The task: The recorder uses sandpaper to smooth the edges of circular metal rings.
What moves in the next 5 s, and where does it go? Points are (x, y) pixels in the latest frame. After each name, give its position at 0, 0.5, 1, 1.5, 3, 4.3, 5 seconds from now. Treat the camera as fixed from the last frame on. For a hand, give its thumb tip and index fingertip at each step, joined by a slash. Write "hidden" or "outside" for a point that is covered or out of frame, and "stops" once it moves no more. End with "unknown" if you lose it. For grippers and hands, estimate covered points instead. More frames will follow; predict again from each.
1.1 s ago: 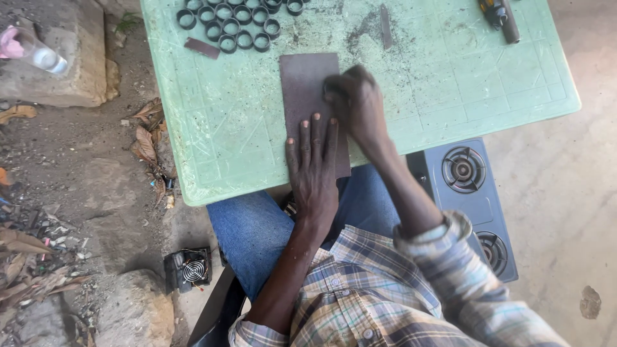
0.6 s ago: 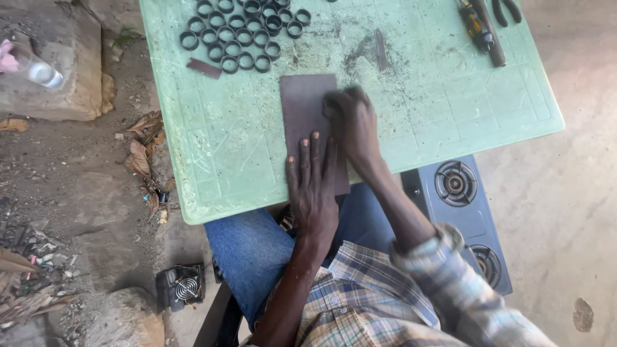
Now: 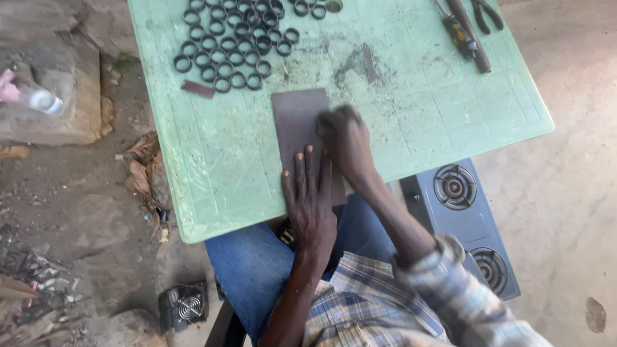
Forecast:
dark metal ring: (323, 128) (323, 126) (323, 131) (327, 98) (323, 122) (321, 112) (318, 103)
left hand: (317, 203)/(325, 154) (320, 203)/(326, 153) (329, 209)/(327, 156) (335, 209)/(327, 153) (336, 207)/(330, 155) (336, 204)/(331, 152) (340, 215)/(332, 154)
right hand: (324, 127)/(321, 117) (323, 123)/(321, 117) (323, 128)/(320, 121) (329, 92)/(326, 86) (320, 119)/(320, 110) (330, 104)/(326, 107) (319, 102)/(317, 97)

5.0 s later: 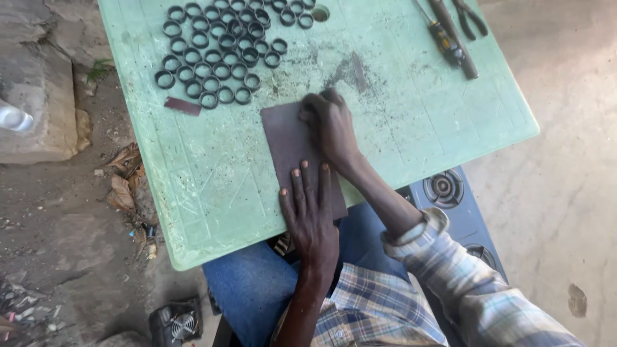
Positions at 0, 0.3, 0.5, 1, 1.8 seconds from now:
dark metal ring: (307, 114) (320, 151) (303, 103) (310, 124) (306, 99)
left hand: (333, 226)/(323, 166) (328, 215)/(323, 165) (328, 219)/(322, 163) (324, 215)/(322, 162) (324, 213)/(324, 162)
right hand: (308, 113)/(306, 107) (318, 153)/(318, 139) (307, 104)/(306, 93) (310, 129)/(311, 118) (302, 105)/(305, 96)

